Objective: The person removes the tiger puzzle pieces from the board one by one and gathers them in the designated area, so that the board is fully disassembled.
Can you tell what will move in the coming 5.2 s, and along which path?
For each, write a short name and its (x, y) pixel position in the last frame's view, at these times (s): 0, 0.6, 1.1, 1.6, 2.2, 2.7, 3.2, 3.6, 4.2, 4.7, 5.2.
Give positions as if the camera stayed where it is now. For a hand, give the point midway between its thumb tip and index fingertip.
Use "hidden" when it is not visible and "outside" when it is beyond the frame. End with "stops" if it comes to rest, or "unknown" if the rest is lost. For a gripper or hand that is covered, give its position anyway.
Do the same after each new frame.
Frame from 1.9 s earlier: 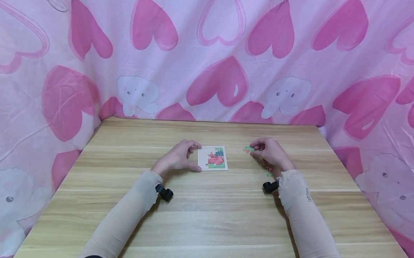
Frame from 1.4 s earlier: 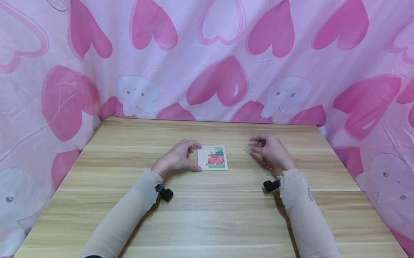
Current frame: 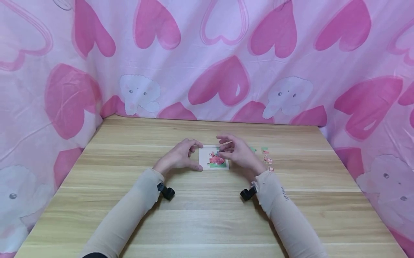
pink and white center puzzle piece: (213, 156) (213, 156) (213, 156) (214, 156) (214, 156) (214, 155) (218, 149) (238, 134) (257, 133) (254, 153) (253, 158)
right hand: (218, 146) (214, 157) (214, 158) (213, 158) (214, 156) (214, 155) (219, 148) (239, 134) (259, 132) (257, 153) (255, 159)

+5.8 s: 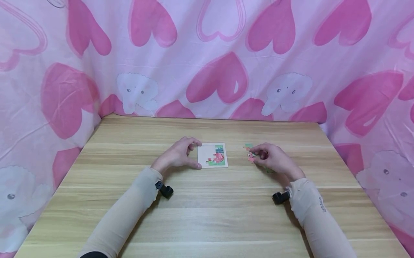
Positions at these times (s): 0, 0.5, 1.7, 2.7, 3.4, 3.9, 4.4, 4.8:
right hand: (253, 157) (253, 157) (238, 129) (220, 149) (216, 155) (213, 160) (212, 163) (211, 163)

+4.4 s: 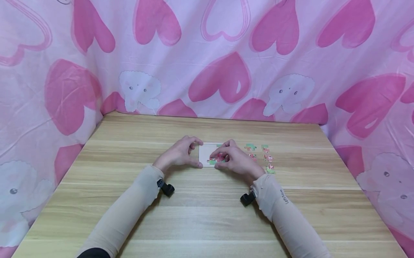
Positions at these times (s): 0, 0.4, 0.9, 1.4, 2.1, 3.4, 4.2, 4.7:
green and red edge puzzle piece: (212, 161) (212, 161) (212, 161) (212, 161) (216, 155) (257, 148) (254, 171) (253, 171)
right hand: (213, 163) (213, 163) (213, 163) (213, 162) (217, 156) (259, 149) (256, 172) (256, 172)

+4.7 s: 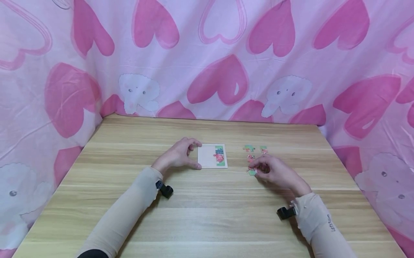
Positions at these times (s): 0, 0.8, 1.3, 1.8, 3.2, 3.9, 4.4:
right hand: (254, 173) (254, 173) (249, 154) (232, 129) (216, 153) stops

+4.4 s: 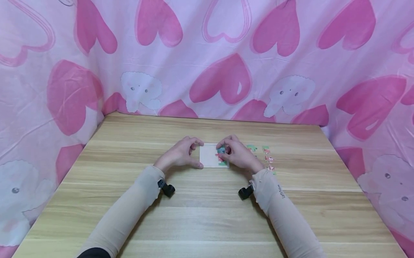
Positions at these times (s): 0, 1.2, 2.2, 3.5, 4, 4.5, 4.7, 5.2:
blue and green corner puzzle piece: (221, 150) (222, 147) (243, 134) (236, 149) stops
right hand: (219, 152) (223, 147) (244, 135) (237, 149) (237, 149) (237, 141) (236, 135) (235, 132)

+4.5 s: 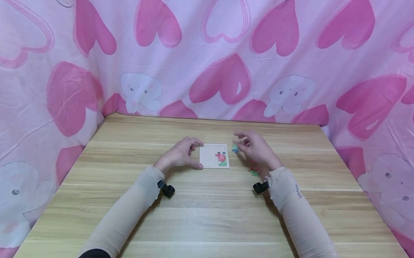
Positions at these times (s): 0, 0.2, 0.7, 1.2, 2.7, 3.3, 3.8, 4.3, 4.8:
pink and dark edge puzzle piece: (221, 156) (221, 156) (221, 156) (221, 156) (221, 156) (221, 155) (221, 154) (223, 150) (233, 140)
right hand: (237, 141) (236, 135) (234, 132) (227, 140) (219, 157) (220, 158) (221, 156) (224, 150) (233, 140)

